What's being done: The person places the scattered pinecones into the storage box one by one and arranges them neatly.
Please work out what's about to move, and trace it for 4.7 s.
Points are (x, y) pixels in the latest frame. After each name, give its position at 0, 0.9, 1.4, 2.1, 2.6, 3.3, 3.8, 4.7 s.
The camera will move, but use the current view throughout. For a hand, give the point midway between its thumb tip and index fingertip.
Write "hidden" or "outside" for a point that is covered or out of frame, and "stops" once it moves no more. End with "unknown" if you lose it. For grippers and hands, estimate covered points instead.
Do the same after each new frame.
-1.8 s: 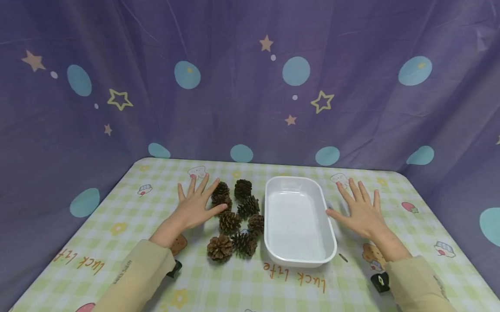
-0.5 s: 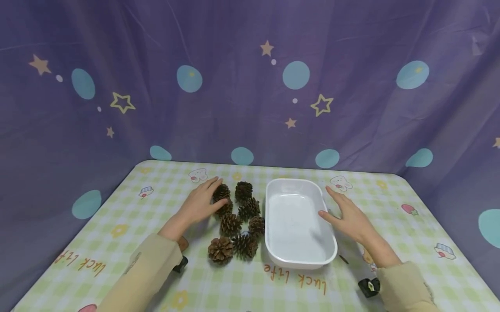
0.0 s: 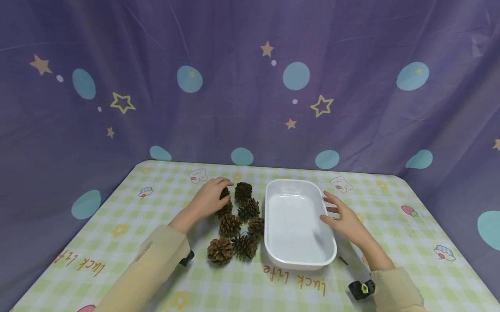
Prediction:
brown pinecone: (243, 192) (245, 191) (245, 187) (245, 184) (247, 179) (260, 175) (280, 182) (301, 198)
left hand: (227, 190) (240, 194) (241, 188) (241, 182) (243, 177) (258, 174) (278, 182) (298, 197)

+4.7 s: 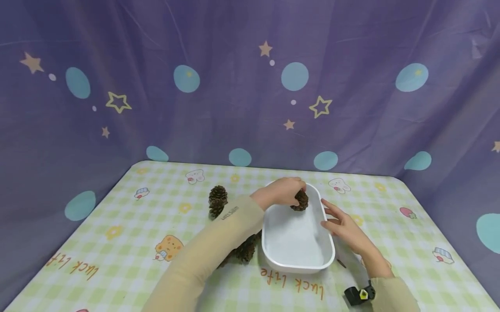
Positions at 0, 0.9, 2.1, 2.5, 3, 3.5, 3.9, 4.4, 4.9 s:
left hand: (297, 198) (298, 196) (269, 185) (248, 180) (229, 184) (221, 188) stops

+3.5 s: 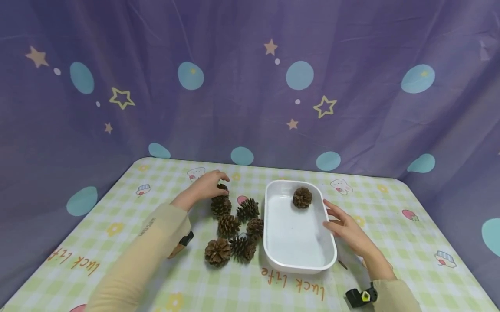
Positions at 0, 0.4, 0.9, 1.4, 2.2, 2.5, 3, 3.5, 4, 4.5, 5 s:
brown pinecone: (221, 191) (221, 190) (222, 190) (221, 190) (221, 188) (223, 185) (238, 182) (252, 179) (267, 180) (280, 186) (283, 193)
left hand: (223, 187) (222, 189) (221, 189) (221, 189) (221, 187) (224, 181) (239, 178) (255, 176) (268, 178) (281, 184) (285, 192)

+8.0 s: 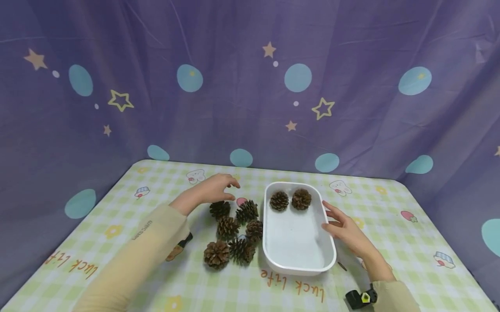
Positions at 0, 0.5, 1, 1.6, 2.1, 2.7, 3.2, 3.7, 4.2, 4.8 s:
brown pinecone: (220, 209) (220, 209) (220, 208) (220, 207) (220, 203) (230, 191) (247, 187) (267, 192) (288, 205) (303, 215)
left hand: (233, 193) (222, 196) (217, 205) (217, 205) (218, 200) (227, 189) (244, 185) (267, 190) (287, 204) (302, 215)

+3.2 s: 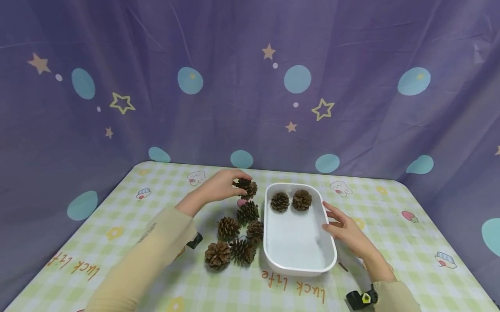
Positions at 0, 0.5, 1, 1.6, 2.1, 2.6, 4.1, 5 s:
brown pinecone: (247, 188) (267, 192) (288, 205) (304, 216) stops
left hand: (245, 186) (267, 191) (288, 205) (302, 216) (306, 218) (306, 218) (260, 192) (244, 208)

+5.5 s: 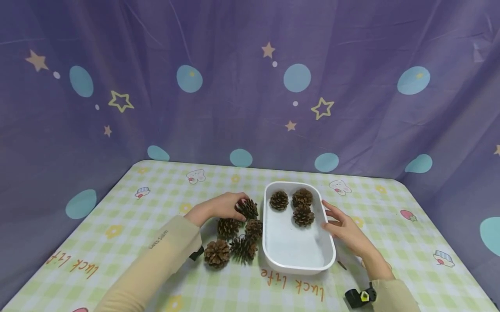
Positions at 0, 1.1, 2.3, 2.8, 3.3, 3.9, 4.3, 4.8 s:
brown pinecone: (247, 209) (248, 200) (269, 191) (278, 201) (282, 209) (283, 214) stops
left hand: (243, 209) (245, 198) (269, 192) (278, 200) (282, 209) (284, 215) stops

